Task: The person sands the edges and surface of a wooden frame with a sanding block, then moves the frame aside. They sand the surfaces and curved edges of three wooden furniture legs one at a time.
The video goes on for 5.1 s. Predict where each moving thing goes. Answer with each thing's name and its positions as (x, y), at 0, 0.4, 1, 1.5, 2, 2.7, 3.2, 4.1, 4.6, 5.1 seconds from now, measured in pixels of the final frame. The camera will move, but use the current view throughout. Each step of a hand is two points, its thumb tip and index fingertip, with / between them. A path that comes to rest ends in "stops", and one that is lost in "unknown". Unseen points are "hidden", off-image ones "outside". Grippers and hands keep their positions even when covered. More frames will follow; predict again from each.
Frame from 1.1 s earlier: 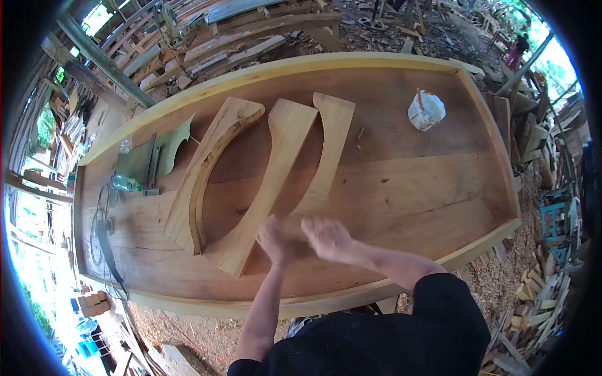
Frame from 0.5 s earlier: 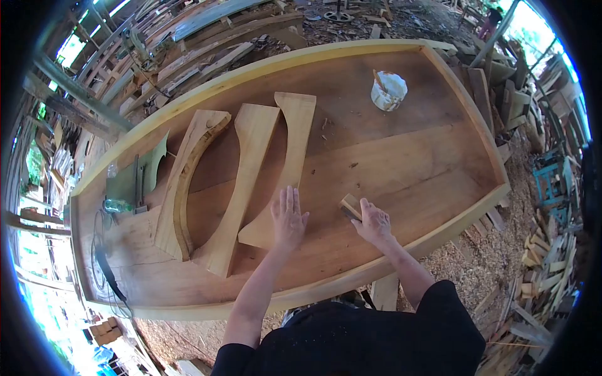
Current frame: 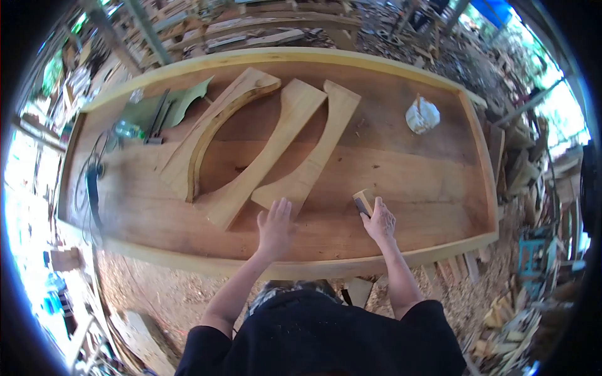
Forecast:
wooden sanding block: (364, 203) (268, 211) (307, 190) (230, 190) (209, 199) (236, 218) (266, 231) (262, 146) (284, 117) (291, 111)
curved wooden furniture leg: (266, 158) (266, 164) (280, 160) (284, 156) (273, 165) (259, 167) (255, 171) (257, 169) (265, 149) (270, 142)
left hand: (294, 228)/(288, 203) (224, 225)/(202, 215) (253, 220)/(231, 219) (229, 215)/(224, 209) (223, 225)/(239, 216) (215, 226)/(230, 213) (213, 226)/(224, 218) (221, 205)/(217, 200) (241, 189)/(229, 185) (244, 188)/(234, 186)
right hand: (363, 216)/(376, 204) (272, 223)/(283, 208) (303, 202)/(321, 178) (236, 204)/(239, 178) (218, 209)/(218, 192) (237, 228)/(240, 209) (269, 242)/(274, 219) (263, 161)/(271, 137) (283, 130)/(297, 108) (292, 118)/(302, 104)

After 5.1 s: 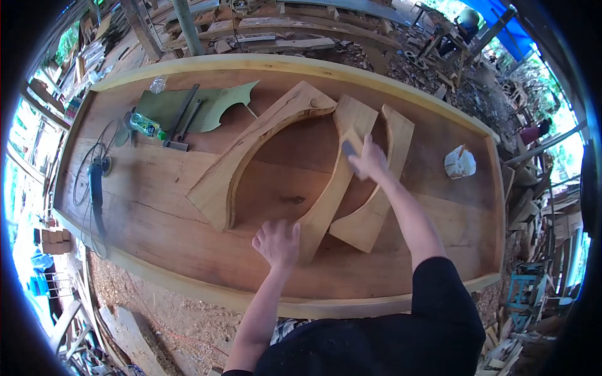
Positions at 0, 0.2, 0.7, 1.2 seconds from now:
wooden sanding block: (352, 146) (337, 166) (327, 191) (342, 189)
right hand: (353, 154)/(364, 140) (340, 182)/(352, 162) (331, 206)/(342, 182) (348, 201)/(358, 179)

